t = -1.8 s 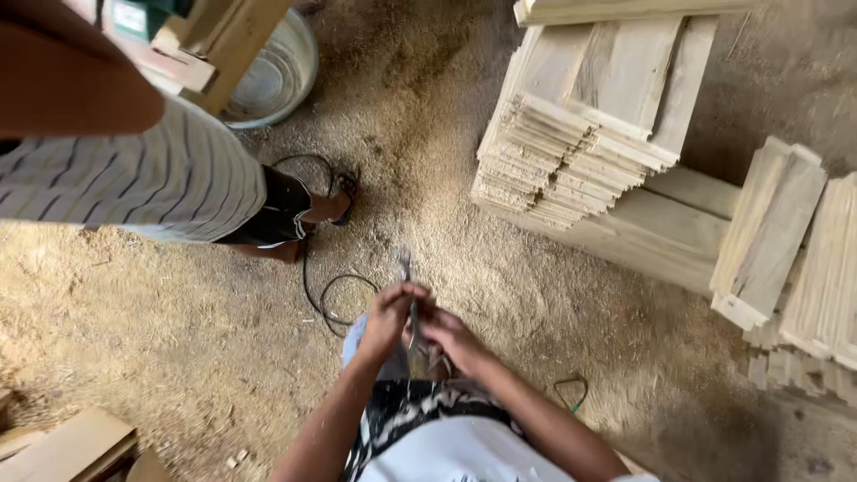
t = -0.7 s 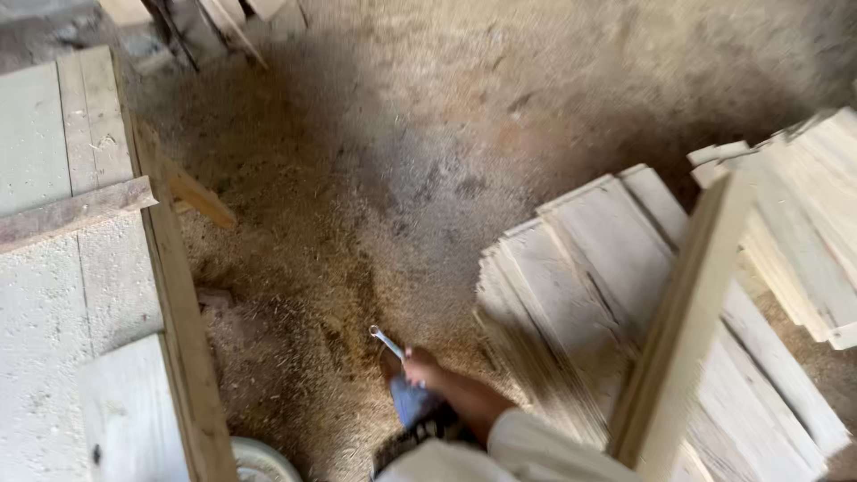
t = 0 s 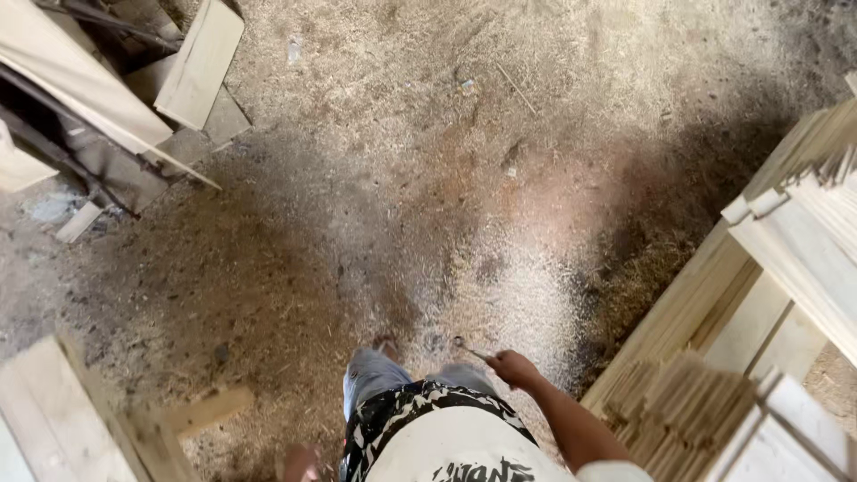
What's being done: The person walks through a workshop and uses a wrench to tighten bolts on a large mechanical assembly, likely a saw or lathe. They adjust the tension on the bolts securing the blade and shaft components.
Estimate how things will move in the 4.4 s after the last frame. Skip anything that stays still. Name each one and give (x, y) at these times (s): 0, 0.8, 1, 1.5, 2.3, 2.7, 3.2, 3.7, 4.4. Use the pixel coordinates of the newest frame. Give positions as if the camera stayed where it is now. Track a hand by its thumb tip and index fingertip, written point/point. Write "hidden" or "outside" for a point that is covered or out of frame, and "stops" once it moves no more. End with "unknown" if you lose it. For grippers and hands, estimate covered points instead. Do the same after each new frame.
silver ring wrench: (478, 355) (553, 66) outside outside outside outside outside outside outside
left hand: (327, 423)/(319, 424) (424, 88)/(423, 100) (447, 26)/(443, 38) outside outside outside outside outside outside
right hand: (483, 356)/(494, 373) (554, 67)/(551, 82) outside/(553, 8) outside outside outside outside outside outside

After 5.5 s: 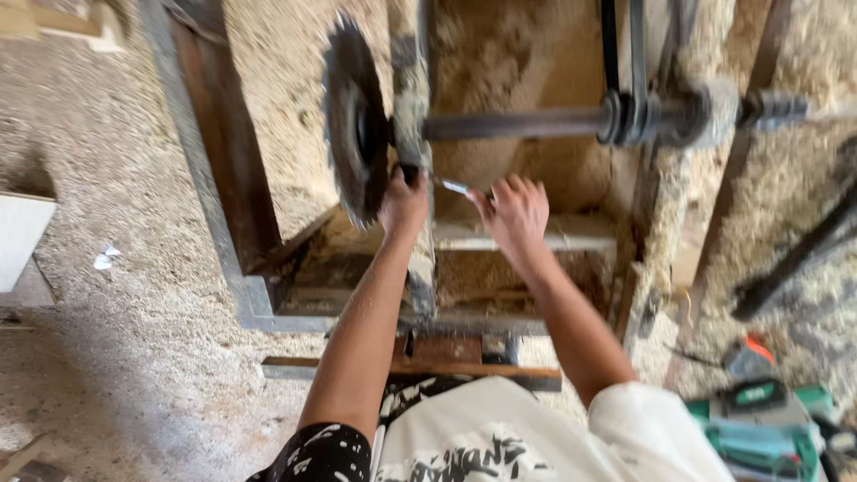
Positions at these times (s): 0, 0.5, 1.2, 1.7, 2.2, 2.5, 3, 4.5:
silver ring wrench: (455, 187) (451, 212) (455, 166) (454, 164) (459, 167) (449, 198) (439, 219) (455, 179)
steel bearing housing bolt: (408, 174) (410, 191) (410, 171) (410, 166) (412, 163) (412, 165) (414, 176) (412, 168)
left hand: (424, 178)/(405, 178) (442, 176)/(390, 166) (435, 171)/(390, 161) (440, 159)/(412, 176) (447, 152)/(410, 175) (448, 177)/(410, 163) (437, 172)/(423, 198) (446, 160)/(417, 179)
right hand: (470, 196)/(497, 202) (468, 218)/(482, 233) (477, 167)/(503, 173) (474, 165)/(505, 171) (477, 168)/(505, 177) (459, 204)/(472, 221) (454, 225)/(460, 234) (475, 183)/(495, 206)

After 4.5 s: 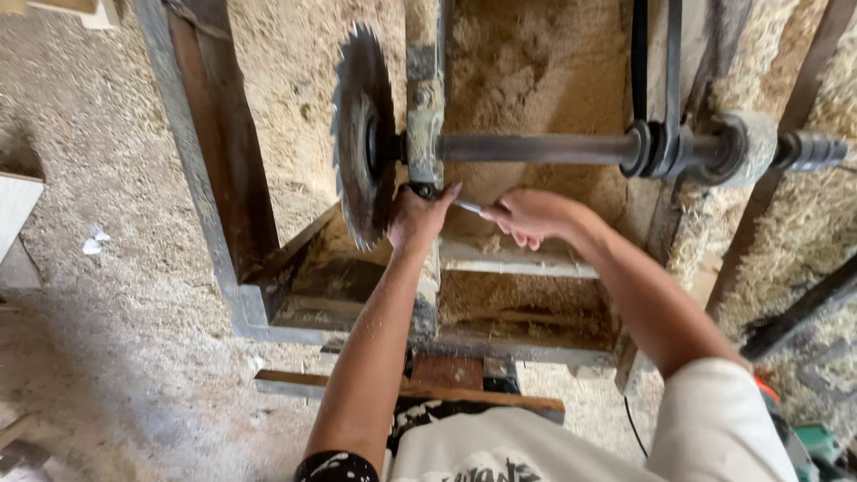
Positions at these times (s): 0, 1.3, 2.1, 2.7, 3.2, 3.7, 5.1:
silver ring wrench: (467, 206) (469, 200) (468, 195) (478, 88) (458, 68) (461, 72) (465, 104)
left hand: (460, 187)/(427, 203) (459, 189)/(433, 197) (455, 187)/(434, 205) (440, 206)/(403, 185) (435, 206)/(404, 184) (437, 207)/(406, 185) (435, 214)/(408, 193)
right hand: (489, 212)/(507, 236) (482, 200)/(497, 214) (483, 202)/(510, 205) (494, 91)/(540, 90) (479, 64)/(533, 37) (484, 65)/(532, 38) (476, 102)/(519, 116)

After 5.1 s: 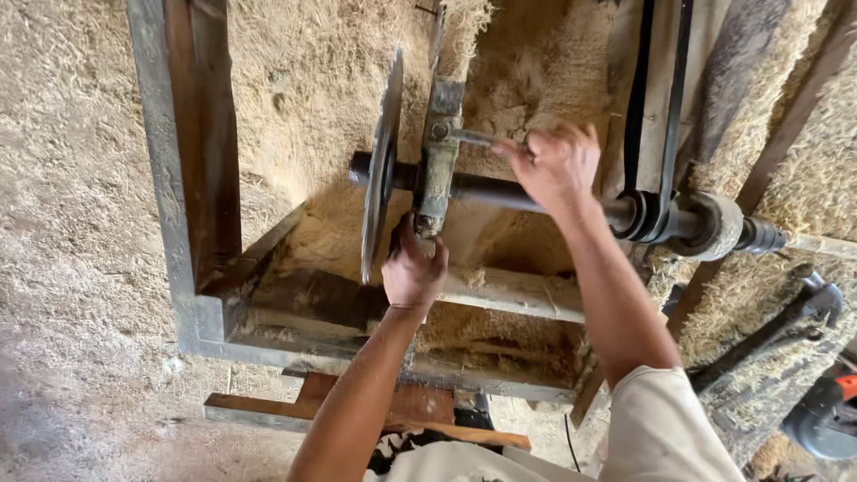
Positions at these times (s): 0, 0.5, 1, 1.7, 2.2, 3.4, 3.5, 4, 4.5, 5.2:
silver ring wrench: (482, 141) (486, 109) (485, 114) (486, 121) (483, 141) (473, 102) (478, 106) (476, 108) (482, 149) (496, 113)
steel bearing housing bolt: (439, 131) (444, 130) (440, 129) (443, 127) (441, 133) (440, 133) (444, 133) (441, 128) (446, 138) (456, 127)
right hand: (494, 141)/(533, 162) (502, 113)/(563, 99) (498, 116)/(549, 117) (491, 123)/(547, 133) (499, 143)/(534, 172) (498, 107)/(558, 77) (494, 108)/(562, 78) (473, 108)/(515, 92) (493, 142)/(528, 161) (502, 116)/(565, 121)

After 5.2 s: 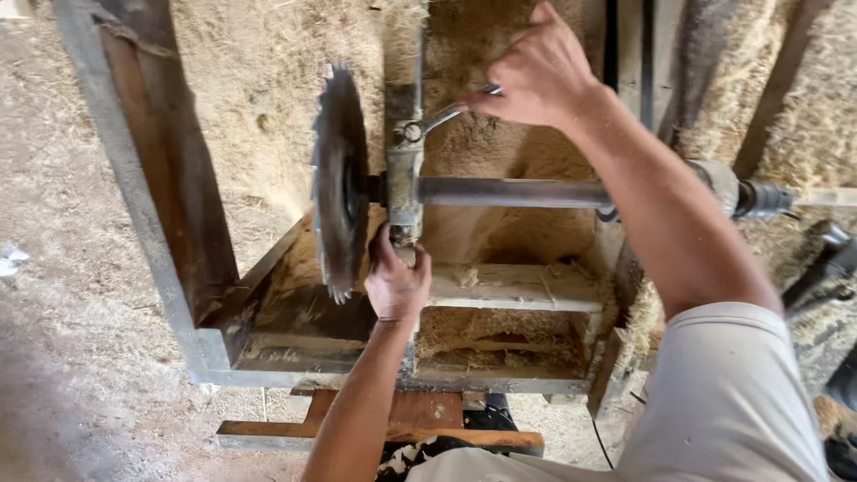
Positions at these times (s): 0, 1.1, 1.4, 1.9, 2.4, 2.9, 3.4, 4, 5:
silver ring wrench: (453, 111) (435, 109) (435, 118) (437, 123) (437, 147) (440, 136) (425, 111) (423, 113) (429, 121)
steel bearing housing bolt: (411, 133) (401, 139) (400, 139) (400, 141) stops
right hand: (459, 113)/(525, 107) (452, 106)/(516, 87) (453, 114)/(512, 105) (450, 125)/(512, 116) (446, 146)/(497, 167) (455, 136)/(513, 138) (443, 107)/(504, 76) (432, 104)/(494, 80) (469, 119)/(507, 107)

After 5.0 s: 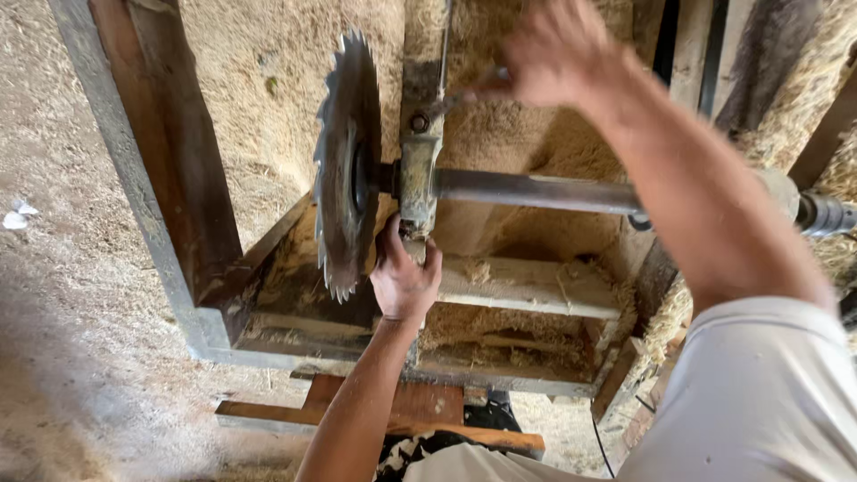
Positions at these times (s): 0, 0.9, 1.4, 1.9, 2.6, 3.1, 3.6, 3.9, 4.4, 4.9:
silver ring wrench: (459, 98) hidden hidden hidden (466, 117) (464, 123) (494, 256) (468, 232) (464, 228) (467, 235)
left hand: (426, 236)/(395, 210) (426, 237)/(398, 211) (426, 233)/(397, 206) (427, 237)/(398, 211) (426, 237)/(396, 211) (423, 241)/(396, 214) (432, 264)/(392, 246) (429, 278)/(403, 271) stops

